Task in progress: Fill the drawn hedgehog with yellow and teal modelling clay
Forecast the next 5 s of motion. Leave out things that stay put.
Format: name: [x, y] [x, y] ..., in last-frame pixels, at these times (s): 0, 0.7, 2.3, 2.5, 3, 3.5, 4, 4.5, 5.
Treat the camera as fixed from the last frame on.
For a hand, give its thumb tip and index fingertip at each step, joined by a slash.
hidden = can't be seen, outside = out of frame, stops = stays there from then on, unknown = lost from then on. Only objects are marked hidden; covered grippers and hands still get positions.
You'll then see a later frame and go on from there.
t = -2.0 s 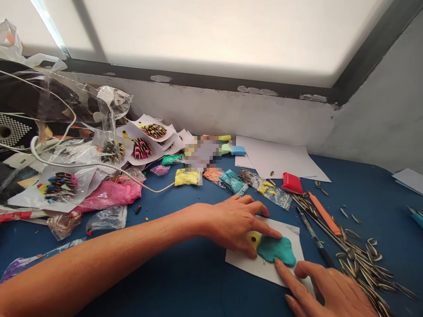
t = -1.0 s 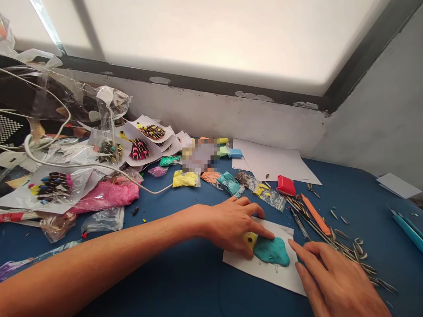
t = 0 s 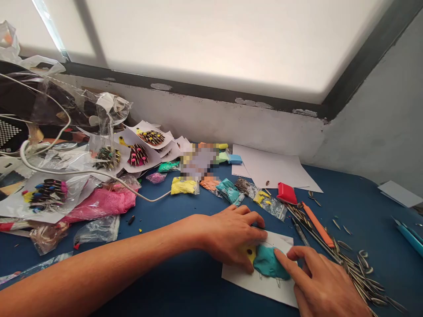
left hand: [253, 273]/[263, 245] [250, 263]/[263, 247] [264, 282]/[269, 246] [264, 283]/[275, 247] [263, 282]/[275, 244] [263, 287]/[268, 238] [263, 285]/[272, 241] [261, 284]/[267, 238] [259, 284]/[270, 239]
right hand: [298, 271]/[273, 249] [287, 273]/[262, 250] unknown

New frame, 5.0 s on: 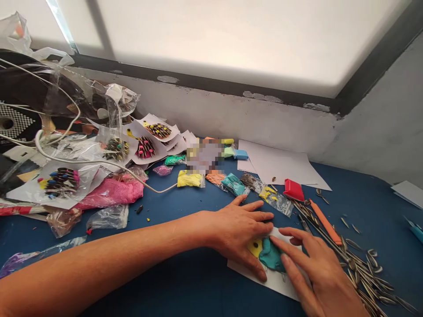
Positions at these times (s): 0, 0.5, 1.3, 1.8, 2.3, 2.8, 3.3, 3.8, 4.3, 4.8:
left hand: [265, 277]/[276, 234] [266, 281]/[281, 235] [268, 284]/[281, 238] [266, 281]/[275, 237] [264, 276]/[275, 236] [264, 277]/[284, 231] [262, 275]/[275, 233] [266, 279]/[286, 229] [265, 280]/[280, 230] [263, 281]/[281, 243]
right hand: [286, 255]/[273, 236] [288, 273]/[276, 246] [295, 259]/[283, 240] [284, 259]/[271, 238] [278, 257]/[268, 240] [269, 248]/[263, 239] [288, 258]/[266, 239] [287, 249]/[262, 237] [296, 266]/[271, 245] [288, 273]/[264, 247]

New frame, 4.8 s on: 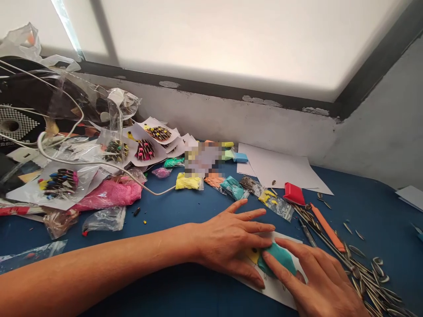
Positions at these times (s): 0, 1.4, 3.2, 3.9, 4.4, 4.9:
left hand: [262, 288]/[280, 248] [261, 294]/[269, 241] [263, 295]/[276, 239] [263, 296]/[274, 239] [263, 295]/[273, 240] [262, 294]/[273, 250]
right hand: [288, 280]/[263, 252] [298, 271]/[271, 249] [297, 270]/[270, 249] [289, 261]/[267, 240] [280, 257]/[262, 237] [291, 273]/[270, 250]

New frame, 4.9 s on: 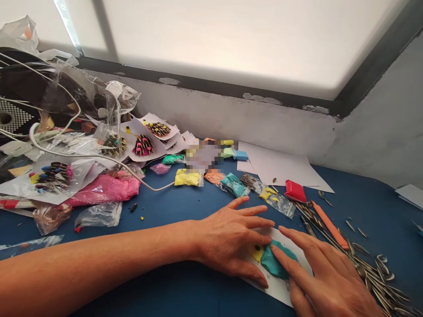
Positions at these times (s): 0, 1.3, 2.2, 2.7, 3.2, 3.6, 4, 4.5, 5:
left hand: [265, 293]/[275, 248] [267, 294]/[275, 243] [267, 297]/[274, 245] [269, 297]/[278, 246] [267, 297]/[281, 243] [267, 297]/[279, 245] [266, 296]/[277, 243] [269, 299]/[277, 237] unknown
right hand: [295, 271]/[273, 248] [306, 261]/[279, 242] [303, 262]/[277, 240] [313, 271]/[281, 247] [317, 272]/[288, 251] [315, 270]/[288, 247] [307, 266]/[281, 243] [306, 260]/[278, 240] [305, 260]/[276, 240]

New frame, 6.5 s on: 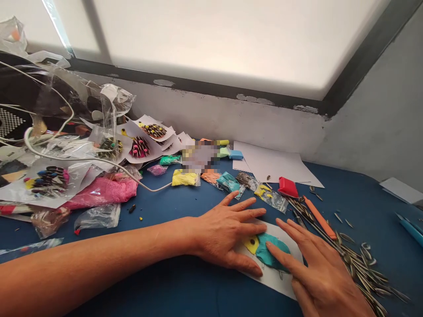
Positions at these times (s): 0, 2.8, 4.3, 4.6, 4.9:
right hand: [296, 272]/[268, 246] [285, 274]/[262, 248] [286, 269]/[260, 250] [289, 264]/[262, 242] [291, 262]/[260, 239]

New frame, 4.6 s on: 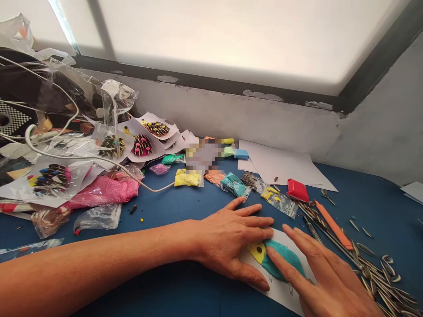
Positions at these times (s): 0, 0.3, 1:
left hand: [268, 297]/[280, 238] [267, 297]/[277, 246] [268, 298]/[280, 243]

